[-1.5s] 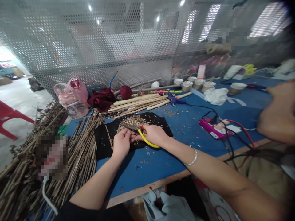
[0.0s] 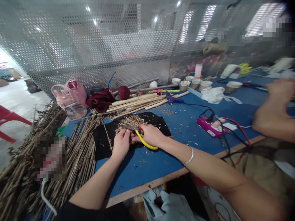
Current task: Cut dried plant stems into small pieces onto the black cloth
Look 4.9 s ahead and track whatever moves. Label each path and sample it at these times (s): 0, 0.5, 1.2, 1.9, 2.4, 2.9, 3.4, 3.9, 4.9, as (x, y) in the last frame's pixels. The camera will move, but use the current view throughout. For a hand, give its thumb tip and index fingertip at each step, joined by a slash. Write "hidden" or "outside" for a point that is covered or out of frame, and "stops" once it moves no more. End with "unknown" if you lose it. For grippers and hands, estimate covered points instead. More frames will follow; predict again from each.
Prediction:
yellow and red handled scissors: (138, 132) (139, 132) (138, 131) (138, 132) (139, 132) (139, 131) (141, 131) (157, 112) (154, 115)
left hand: (131, 129)/(132, 133) (130, 128)/(131, 132) (130, 129)/(132, 131) (130, 129)/(132, 133) (130, 128)/(131, 132) (130, 129)/(129, 132) (129, 129)/(130, 133) (136, 136)/(136, 144) (156, 208)/(162, 208)
right hand: (133, 140)/(141, 132) (134, 142)/(141, 129) (132, 140)/(140, 130) (132, 140)/(141, 131) (133, 139)/(142, 134) (134, 144)/(141, 131) (138, 141)/(143, 132) (151, 113)/(153, 115) (148, 115)/(150, 117)

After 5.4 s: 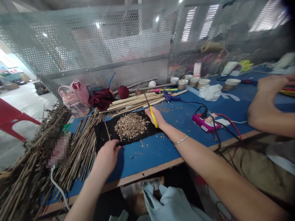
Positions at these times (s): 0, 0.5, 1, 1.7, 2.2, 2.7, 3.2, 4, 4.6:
yellow and red handled scissors: (151, 110) (150, 111) (150, 111) (148, 111) (149, 111) (149, 110) (154, 108) (159, 106) (158, 106)
long dried plant stem: (109, 137) (109, 137) (111, 142) (131, 137) (138, 139) (144, 139) (145, 131) (153, 127) (154, 126)
left hand: (119, 151)/(122, 147) (108, 155)/(110, 157) (111, 134)/(108, 126) (138, 124)/(139, 126) (143, 123)/(145, 128) (138, 123)/(136, 132) (115, 128)/(118, 123) (148, 127)/(148, 128) (125, 108)/(127, 114)
right hand: (145, 111)/(148, 114) (145, 111)/(148, 114) (145, 111)/(149, 114) (139, 116)/(142, 119) (141, 117)/(143, 116) (141, 118)/(143, 116) (146, 114)/(149, 112) (152, 113)/(154, 113) (152, 113)/(154, 112)

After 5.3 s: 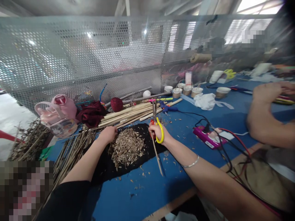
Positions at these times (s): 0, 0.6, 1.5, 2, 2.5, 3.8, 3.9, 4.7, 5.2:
yellow and red handled scissors: (156, 121) (157, 121) (156, 122) (153, 123) (148, 127) (148, 126) (148, 126) (141, 135) (138, 140)
long dried plant stem: (156, 151) (156, 152) (155, 151) (149, 158) (145, 165) (148, 160) (147, 161) (138, 178) (143, 179)
left hand: (117, 133)/(117, 133) (113, 129)/(115, 127) (127, 173)/(128, 170) (131, 145)/(129, 141) (92, 219)/(95, 214) (89, 150)/(88, 146) (87, 149)/(86, 144) (137, 156)/(137, 153) (139, 158)/(139, 163)
right hand: (150, 130)/(152, 128) (151, 129)/(152, 127) (149, 130)/(152, 128) (146, 133)/(148, 129) (141, 136)/(144, 133) (144, 134)/(145, 132) (143, 135)/(144, 133) (133, 143)/(137, 144) (132, 149)/(135, 147)

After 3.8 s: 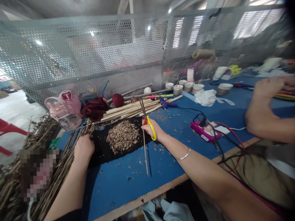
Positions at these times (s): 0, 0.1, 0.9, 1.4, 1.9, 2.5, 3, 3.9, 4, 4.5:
yellow and red handled scissors: (147, 120) (146, 120) (139, 127) (136, 131) (136, 136) (134, 139) stops
long dried plant stem: (145, 150) (145, 150) (135, 163) (139, 164) (138, 161) (139, 162) (139, 162) (139, 163) stops
left hand: (92, 141)/(91, 137) (90, 139)/(89, 136) (134, 145)/(135, 143) (136, 146)/(137, 151) (131, 141)/(130, 144) (132, 143)/(130, 145) (131, 142)/(130, 145) (130, 142)/(129, 146) stops
right hand: (142, 127)/(143, 125) (142, 127)/(143, 126) (131, 134)/(135, 135) (130, 139)/(133, 137) (131, 149)/(137, 139) (128, 150)/(136, 142) (129, 148)/(138, 145) (128, 150)/(138, 142) (128, 150)/(138, 143) (127, 156)/(136, 141)

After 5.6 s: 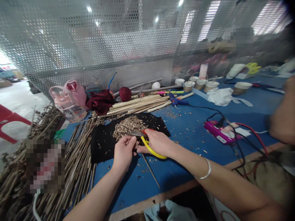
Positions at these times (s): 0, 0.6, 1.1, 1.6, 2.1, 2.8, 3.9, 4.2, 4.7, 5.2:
long dried plant stem: (147, 161) (145, 161) (143, 161) (144, 159) (144, 160) (144, 158) (143, 157) stops
left hand: (137, 136)/(136, 140) (135, 135)/(135, 139) (135, 135)/(137, 140) (139, 138)/(142, 143) (138, 137)/(141, 140) (138, 137)/(138, 142) stops
right hand: (137, 151)/(145, 137) (136, 146)/(146, 139) (137, 149)/(146, 138) (137, 150)/(144, 137) (138, 143)/(145, 137) (136, 151)/(144, 137) (136, 145)/(145, 139) (136, 149)/(145, 136) (135, 149)/(143, 136) (139, 141)/(146, 139)

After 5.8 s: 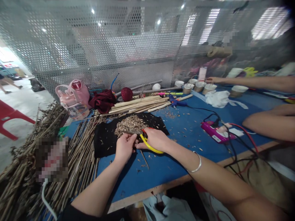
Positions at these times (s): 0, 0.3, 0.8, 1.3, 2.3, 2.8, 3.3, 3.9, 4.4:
yellow and red handled scissors: (142, 135) (142, 134) (142, 135) (142, 135) (142, 134) (142, 135) (150, 124) (147, 123) (147, 127)
right hand: (137, 147)/(145, 135) (139, 140)/(146, 135) (142, 138)/(146, 136) (138, 145)/(146, 135) (138, 147)/(144, 135) (140, 139)/(147, 137) (146, 128)/(153, 125) (144, 127)/(152, 125) (143, 135)/(148, 127)

